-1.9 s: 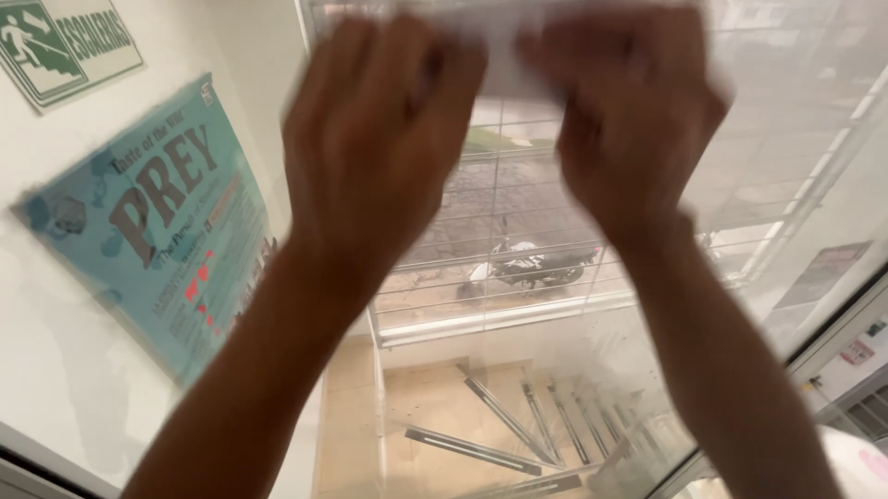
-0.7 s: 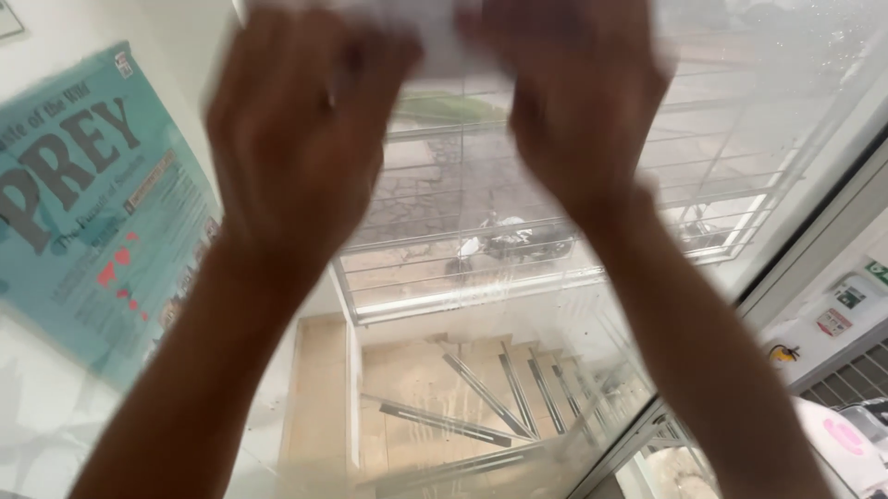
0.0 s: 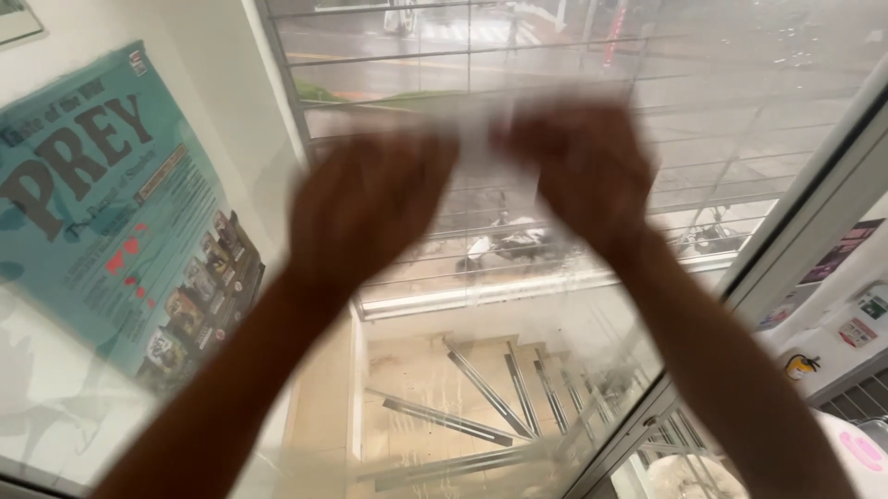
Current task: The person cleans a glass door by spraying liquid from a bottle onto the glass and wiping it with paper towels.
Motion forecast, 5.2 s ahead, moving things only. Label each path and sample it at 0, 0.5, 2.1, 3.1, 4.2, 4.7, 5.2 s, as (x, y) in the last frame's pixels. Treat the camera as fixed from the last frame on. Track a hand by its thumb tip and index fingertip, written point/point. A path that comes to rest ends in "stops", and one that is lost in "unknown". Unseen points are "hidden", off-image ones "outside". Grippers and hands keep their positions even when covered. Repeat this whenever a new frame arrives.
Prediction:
white paper towel: (475, 136) (504, 24) (623, 182) (727, 13) outside outside outside
left hand: (419, 151)/(425, 145) (442, 91)/(427, 118) (565, 196)/(585, 183) (675, 11)/(649, 53) outside (523, 14)/(557, 6) (273, 199)/(310, 181)
right hand: (533, 126)/(518, 130) (596, 15)/(602, 78) (673, 194)/(657, 189) (800, 22)/(754, 16) unknown

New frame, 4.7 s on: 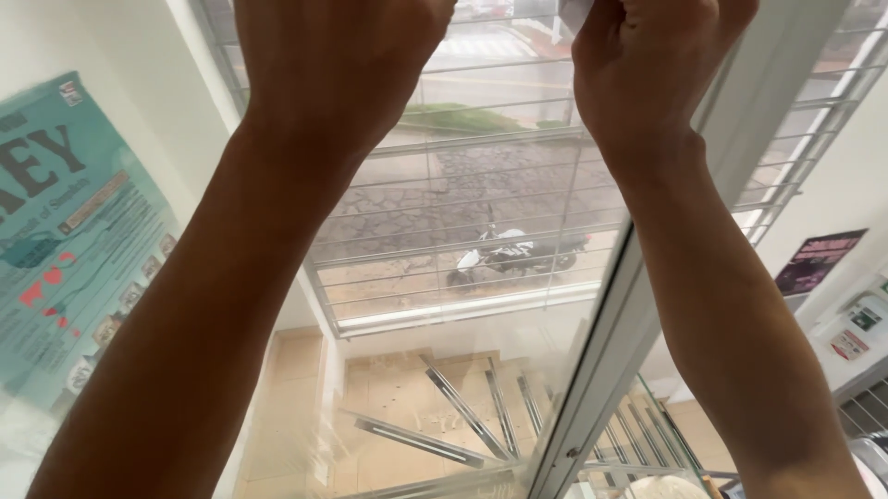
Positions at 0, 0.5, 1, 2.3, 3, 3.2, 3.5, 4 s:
white paper towel: (569, 11) (445, 30) (60, 60) outside outside outside outside outside
left hand: (366, 48)/(392, 41) (167, 216)/(198, 200) outside outside outside outside outside outside
right hand: outside/(648, 51) (511, 37)/(494, 77) (194, 65)/(133, 73) unknown

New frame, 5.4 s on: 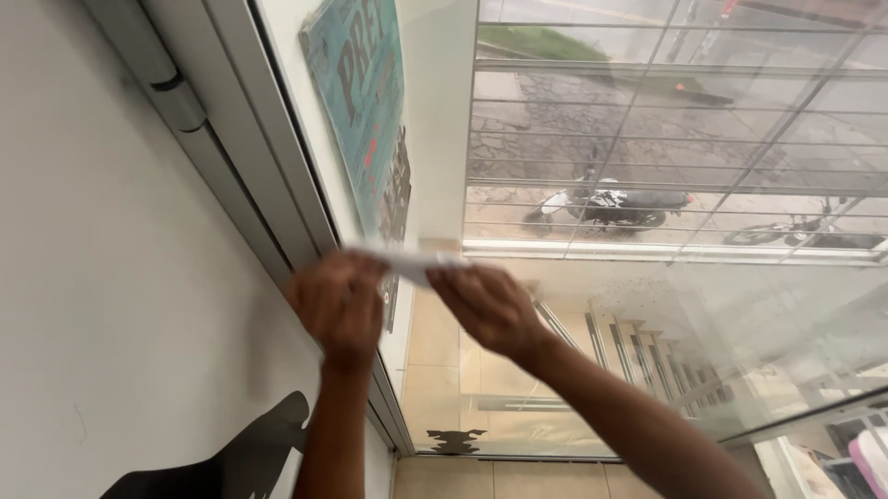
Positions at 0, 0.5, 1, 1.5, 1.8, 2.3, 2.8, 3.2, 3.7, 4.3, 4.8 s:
white paper towel: (407, 263) (456, 320) (525, 278) (533, 316) (622, 211) (546, 340) (658, 158) (591, 283) (628, 270) (672, 268) (679, 294)
left hand: (369, 259)/(386, 268) (435, 320)/(435, 318) (483, 281)/(499, 281) (507, 324)/(506, 317) (593, 216)/(592, 222) (516, 345)/(521, 347) (605, 150)/(589, 166) (562, 286)/(560, 290) (585, 271)/(591, 273) (637, 265)/(652, 262) (642, 298)/(658, 292)
right hand: (445, 287)/(434, 282) (487, 336)/(485, 324) (560, 303)/(559, 295) (568, 335)/(565, 324) (667, 233)/(649, 226) (574, 352)/(571, 351) (692, 177)/(703, 168) (620, 298)/(618, 300) (677, 296)/(665, 282) (698, 288)/(708, 282) (709, 312)/(714, 304)

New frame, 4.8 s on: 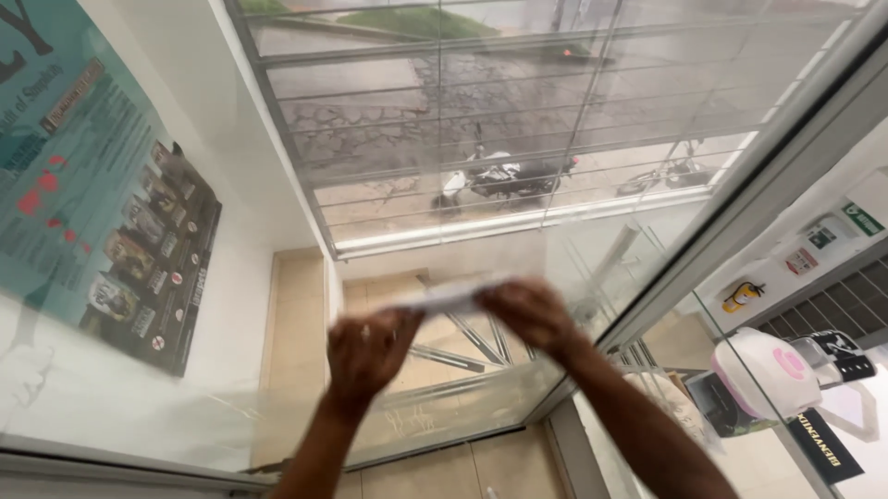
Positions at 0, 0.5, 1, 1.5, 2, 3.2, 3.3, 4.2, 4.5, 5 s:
white paper towel: (447, 299) (503, 186) (499, 304) (558, 141) (543, 306) (528, 335) (522, 352) (474, 396) (462, 416) (436, 462)
left hand: (410, 312)/(419, 304) (459, 197)/(452, 213) (471, 313)/(474, 317) (515, 156)/(506, 169) (519, 314)/(522, 319) (504, 339)/(508, 342) (496, 354)/(501, 354) (430, 394)/(431, 400) (402, 438)/(405, 443) (395, 456)/(399, 439)
right hand: (484, 310)/(483, 303) (564, 192)/(548, 206) (537, 308)/(528, 307) (607, 154)/(604, 161) (580, 305)/(564, 308) (559, 337)/(547, 335) (544, 353)/(537, 349) (503, 394)/(491, 382) (492, 407)/(481, 399) (466, 438)/(457, 436)

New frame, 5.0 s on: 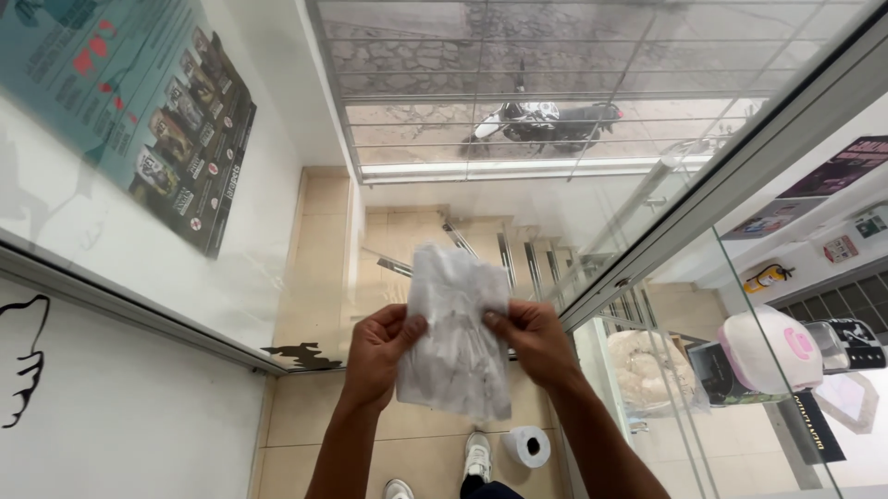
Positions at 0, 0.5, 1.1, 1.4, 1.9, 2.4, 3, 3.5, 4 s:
white paper towel: (455, 333) (421, 340) (383, 376) (378, 352) (375, 342) (390, 292) (546, 232) (554, 101) (584, 128)
left hand: (421, 320)/(425, 310) (405, 346)/(378, 316) (346, 349)/(356, 344) (336, 337)/(330, 356) (300, 305)/(305, 307) (398, 323)/(394, 315) (482, 308)/(471, 271) (503, 226)/(492, 193) (479, 207)/(466, 181)
right hand: (485, 318)/(477, 316) (460, 322)/(454, 315) (425, 356)/(417, 360) (425, 348)/(418, 358) (433, 327)/(414, 338) (423, 311)/(426, 294) (549, 238)/(554, 222) (514, 140)/(576, 94) (564, 145)/(590, 117)

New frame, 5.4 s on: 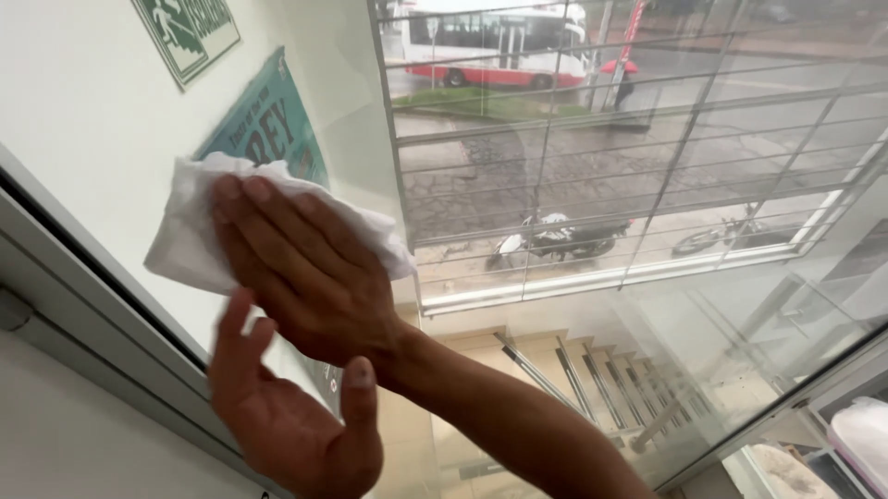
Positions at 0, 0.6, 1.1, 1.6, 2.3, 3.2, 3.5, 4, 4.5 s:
white paper towel: (257, 225) (805, 5) (307, 133) outside (89, 169) (347, 211) (323, 205) (234, 310) (332, 236)
left hand: (354, 363)/(264, 329) (403, 292)/(313, 233) (384, 285)/(280, 215) (334, 269)/(222, 191) (202, 368)/(63, 302) (239, 431)/(135, 363) (252, 437)/(145, 370) (239, 430)/(128, 393) (270, 441)/(169, 387)
right hand: (257, 269)/(225, 218) (746, 96)/outside (313, 182)/(282, 106) (657, 56)/outside (111, 233)/(21, 156) (351, 221)/(300, 184) (340, 208)/(283, 179) (236, 322)/(174, 311) (338, 258)/(314, 215)

